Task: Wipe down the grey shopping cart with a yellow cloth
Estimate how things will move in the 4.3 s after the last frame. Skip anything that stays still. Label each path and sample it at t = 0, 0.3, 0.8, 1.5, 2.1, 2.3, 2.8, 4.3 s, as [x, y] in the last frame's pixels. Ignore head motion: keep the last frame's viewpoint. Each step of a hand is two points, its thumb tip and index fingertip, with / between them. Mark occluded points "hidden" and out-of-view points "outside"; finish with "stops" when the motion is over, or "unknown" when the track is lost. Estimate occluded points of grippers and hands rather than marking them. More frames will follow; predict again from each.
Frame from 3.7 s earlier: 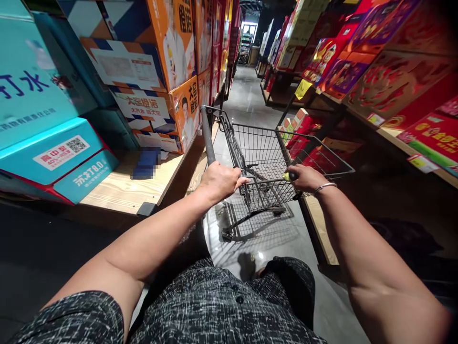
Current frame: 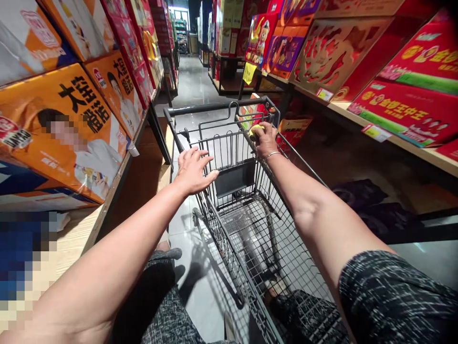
grey wire shopping cart: [254, 215] [256, 212] [261, 207] [257, 205] [256, 208] [257, 206] [258, 212] [268, 211]
yellow and dark grey cloth: [257, 131] [252, 167] [221, 195] [241, 206] [279, 148] [273, 181] [221, 231] [267, 223]
left hand: [215, 173]/[213, 161] [211, 177]/[221, 164] [210, 178]/[220, 163] [208, 178]/[221, 164] [209, 177]/[221, 165] [209, 176]/[221, 166] [207, 176]/[220, 166] [238, 217]/[245, 202]
right hand: [257, 143]/[251, 131] [255, 179]/[249, 168] [226, 204]/[218, 195] [239, 213]/[233, 213] [269, 159]/[266, 162] [265, 190]/[262, 193] [227, 238]/[215, 229] [267, 233]/[263, 225]

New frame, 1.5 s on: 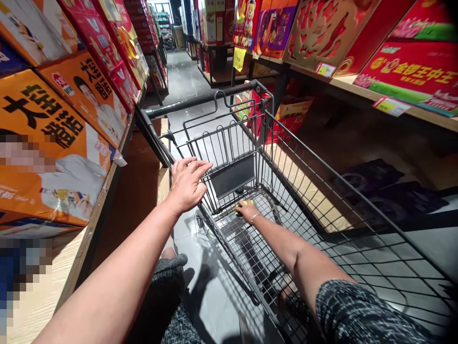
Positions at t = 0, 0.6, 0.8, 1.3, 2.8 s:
grey wire shopping cart: [258, 208] [257, 211] [259, 209] [261, 215] [271, 215]
yellow and dark grey cloth: [243, 204] [279, 138] [275, 175] [225, 234] [273, 220]
left hand: [200, 183]/[213, 165] [200, 182]/[214, 167] [200, 181]/[213, 168] [199, 181]/[213, 168] [237, 225]/[245, 206]
right hand: [242, 212]/[237, 213] [268, 152]/[266, 156] [267, 185]/[264, 189] [231, 241]/[218, 233] [274, 231]/[269, 223]

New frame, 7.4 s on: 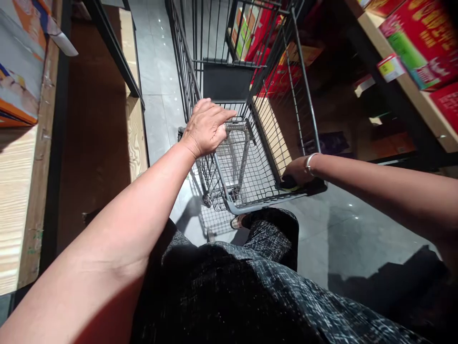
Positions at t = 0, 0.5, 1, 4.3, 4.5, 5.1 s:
grey wire shopping cart: [245, 124] [250, 121] [254, 129] [234, 134] [246, 132] [275, 135]
yellow and dark grey cloth: [288, 183] [236, 203] [210, 189] hidden [192, 181] [248, 184]
left hand: [224, 127]/[236, 115] [213, 142]/[218, 102] [198, 147]/[191, 98] [162, 162]/[157, 146] [164, 161]/[156, 146] [237, 138]/[239, 103]
right hand: [298, 186]/[286, 187] [232, 202]/[223, 197] [207, 182]/[205, 174] unknown

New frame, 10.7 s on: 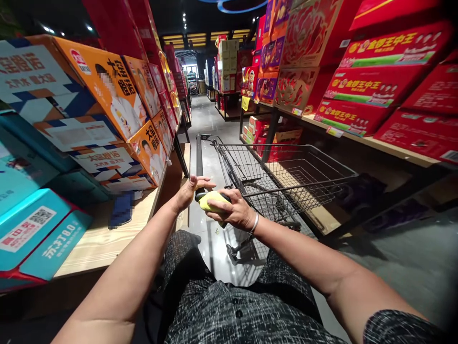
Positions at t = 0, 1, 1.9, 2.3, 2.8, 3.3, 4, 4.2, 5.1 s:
grey wire shopping cart: [268, 183] [269, 182] [261, 181] [262, 180] [241, 186] [234, 186] [234, 180] [233, 179] [232, 171]
yellow and dark grey cloth: [213, 203] [237, 204] [289, 175] [226, 180] [225, 225] [207, 200] [221, 206] [235, 215] [238, 203]
left hand: [193, 174]/[214, 187] [221, 183]/[220, 180] [211, 172]/[203, 179] [204, 175]/[198, 179] [174, 187]/[175, 185] [199, 200]/[199, 199] [208, 186]/[206, 187] [211, 187]/[208, 187] [212, 178]/[207, 180]
right hand: [215, 214]/[205, 218] [237, 211]/[231, 212] [290, 183]/[282, 173] [229, 188]/[218, 180] [224, 231]/[222, 230] [208, 210]/[196, 210] [226, 215]/[219, 216] [236, 218]/[231, 220] [239, 207]/[236, 209]

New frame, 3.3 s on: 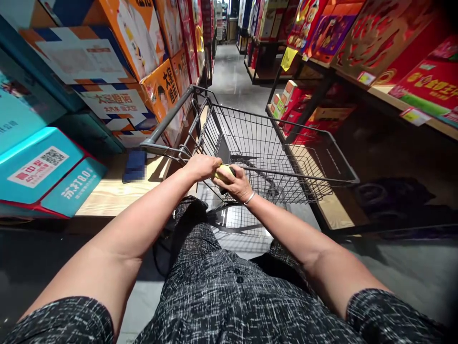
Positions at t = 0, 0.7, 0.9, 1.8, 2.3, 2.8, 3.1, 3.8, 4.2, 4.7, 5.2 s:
grey wire shopping cart: [259, 164] [259, 157] [258, 156] [258, 146] [257, 145] [256, 144] [253, 147] [254, 148] [256, 146] [263, 148] [267, 148]
yellow and dark grey cloth: [224, 174] [235, 182] [247, 194] [254, 183] [262, 168] [254, 165] [250, 142] [293, 150] [283, 151] [310, 154] [274, 191]
left hand: [217, 172]/[216, 171] [229, 158]/[225, 160] [232, 160]/[228, 159] [235, 150]/[227, 151] [235, 151]/[226, 150] [233, 155]/[231, 148] [235, 155]/[232, 149] [252, 168]/[256, 146] [262, 162]/[261, 154] [268, 158]/[267, 156] [269, 155]/[268, 156]
right hand: [223, 184]/[211, 181] [239, 192]/[231, 191] [248, 197]/[242, 198] [254, 187]/[250, 188] [262, 174]/[256, 172] [256, 173]/[248, 166] [250, 151]/[248, 134] [292, 157]/[291, 146] [282, 158]/[281, 147] [304, 160]/[307, 149] [274, 196]/[270, 194]

